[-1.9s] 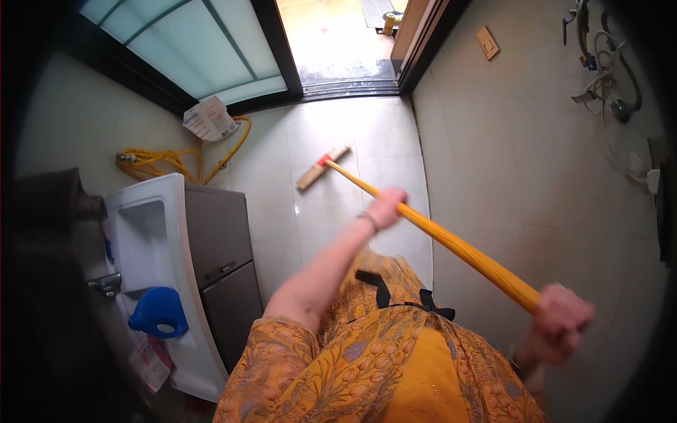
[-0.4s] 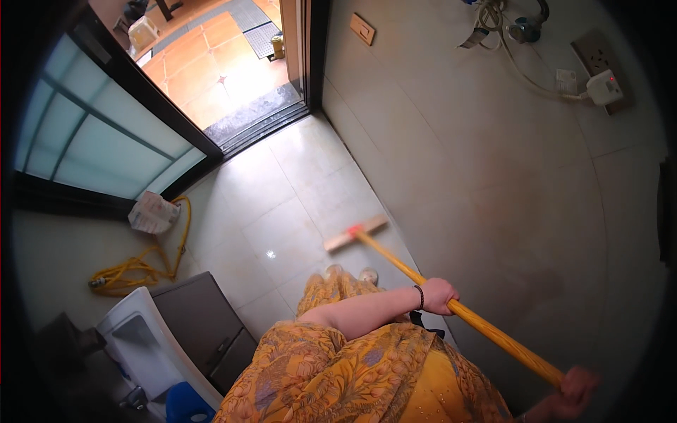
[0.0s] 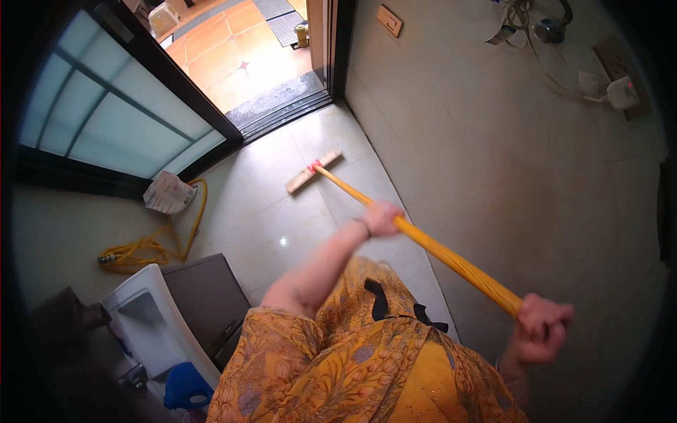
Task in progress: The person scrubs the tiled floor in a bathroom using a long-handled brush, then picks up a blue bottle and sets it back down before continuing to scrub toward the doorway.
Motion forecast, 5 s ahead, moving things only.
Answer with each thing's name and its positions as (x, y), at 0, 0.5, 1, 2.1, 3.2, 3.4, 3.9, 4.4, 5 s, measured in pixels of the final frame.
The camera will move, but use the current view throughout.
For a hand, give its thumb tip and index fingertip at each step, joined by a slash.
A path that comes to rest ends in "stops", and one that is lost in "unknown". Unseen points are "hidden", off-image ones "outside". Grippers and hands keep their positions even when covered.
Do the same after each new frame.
long-handled scrub brush with yellow handle: (410, 231) (363, 223) (370, 270) (445, 253) (482, 347) (486, 361) (456, 296) (453, 270) (405, 179)
left hand: (401, 227)/(396, 222) (350, 217)/(348, 214) (367, 257)/(370, 247) (429, 249)/(438, 240) (459, 339)/(460, 332) (463, 351)/(464, 346) (429, 273)/(429, 265) (434, 257)/(427, 256) (384, 187)/(384, 179)
right hand: (555, 319)/(549, 321) (493, 303)/(483, 312) (544, 369)/(535, 374) (574, 364)/(570, 370) outside outside (514, 381)/(510, 386) (544, 384)/(533, 389) (510, 278)/(498, 288)

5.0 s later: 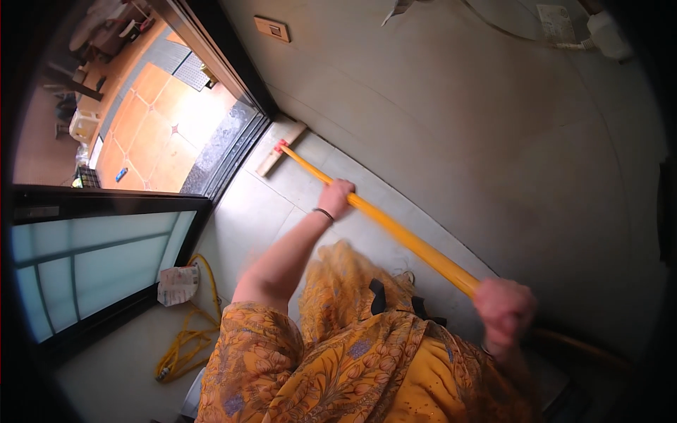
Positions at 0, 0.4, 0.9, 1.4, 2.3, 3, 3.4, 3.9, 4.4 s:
long-handled scrub brush with yellow handle: (368, 209) (445, 277) (321, 210) (349, 280) (270, 261) (429, 272) (390, 238) (482, 317) (516, 337)
left hand: (356, 203)/(352, 196) (435, 269)/(431, 260) (318, 193)/(310, 194) (361, 260)/(352, 260) (261, 248)/(257, 251) (418, 259)/(415, 255) (362, 215)/(354, 214) (448, 305)/(453, 297) (483, 324)/(485, 318)
right hand: (502, 316)/(493, 319) (585, 397)/(577, 397) (441, 301)/(433, 314) (533, 420)/(531, 409) (335, 280)/(323, 297) (568, 390)/(561, 393) (504, 326)/(499, 337) (564, 405)/(556, 406) (575, 414)/(568, 413)

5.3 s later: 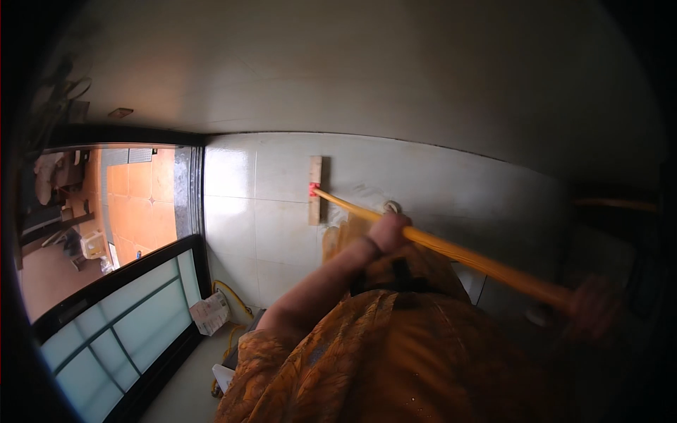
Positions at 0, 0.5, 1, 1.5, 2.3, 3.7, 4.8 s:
long-handled scrub brush with yellow handle: (427, 240) (333, 250) (396, 237) (305, 280) (303, 275) (251, 302) (434, 224)
left hand: (408, 238)/(405, 230) (324, 241)/(320, 239) (389, 232)/(385, 226) (316, 257)/(310, 261) (336, 234)/(331, 237) (291, 254)/(287, 256) (434, 195)/(426, 191)
right hand: (616, 351)/(601, 338) (460, 292)/(461, 310) (619, 270)/(625, 262) (370, 365)/(373, 359) unknown

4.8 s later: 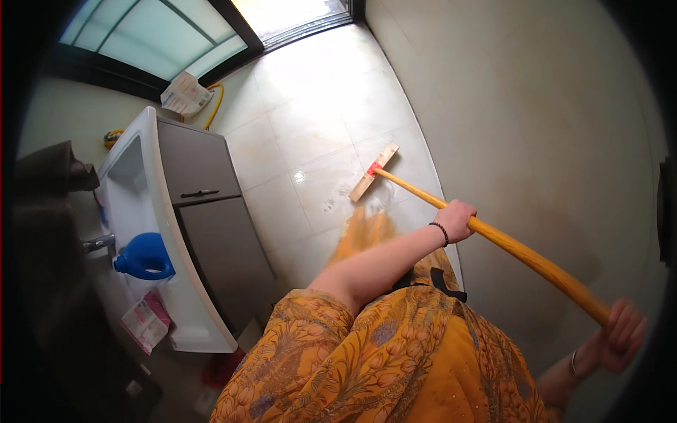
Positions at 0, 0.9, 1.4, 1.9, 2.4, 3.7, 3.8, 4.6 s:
long-handled scrub brush with yellow handle: (484, 229) (401, 253) (381, 258) (366, 269) (426, 179) (308, 73) (296, 74) (297, 81)
left hand: (469, 228)/(468, 221) (389, 234)/(384, 236) (379, 236)/(372, 239) (328, 248)/(323, 252) (413, 169)/(411, 167) (338, 105)/(330, 104) (322, 105)/(316, 104) (327, 123)/(324, 120)

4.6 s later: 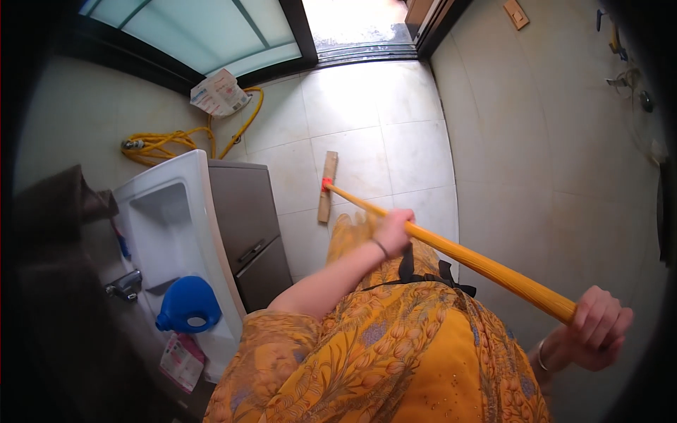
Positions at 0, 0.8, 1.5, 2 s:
long-handled scrub brush with yellow handle: (434, 241) (408, 196) (376, 173) (466, 106)
left hand: (411, 228)/(410, 226) (384, 185)/(384, 182) (341, 174)/(334, 173) (436, 123)/(438, 120)
right hand: (620, 339)/(608, 342) (591, 276)/(581, 296) (540, 166)/(541, 192) (652, 144)/(649, 161)

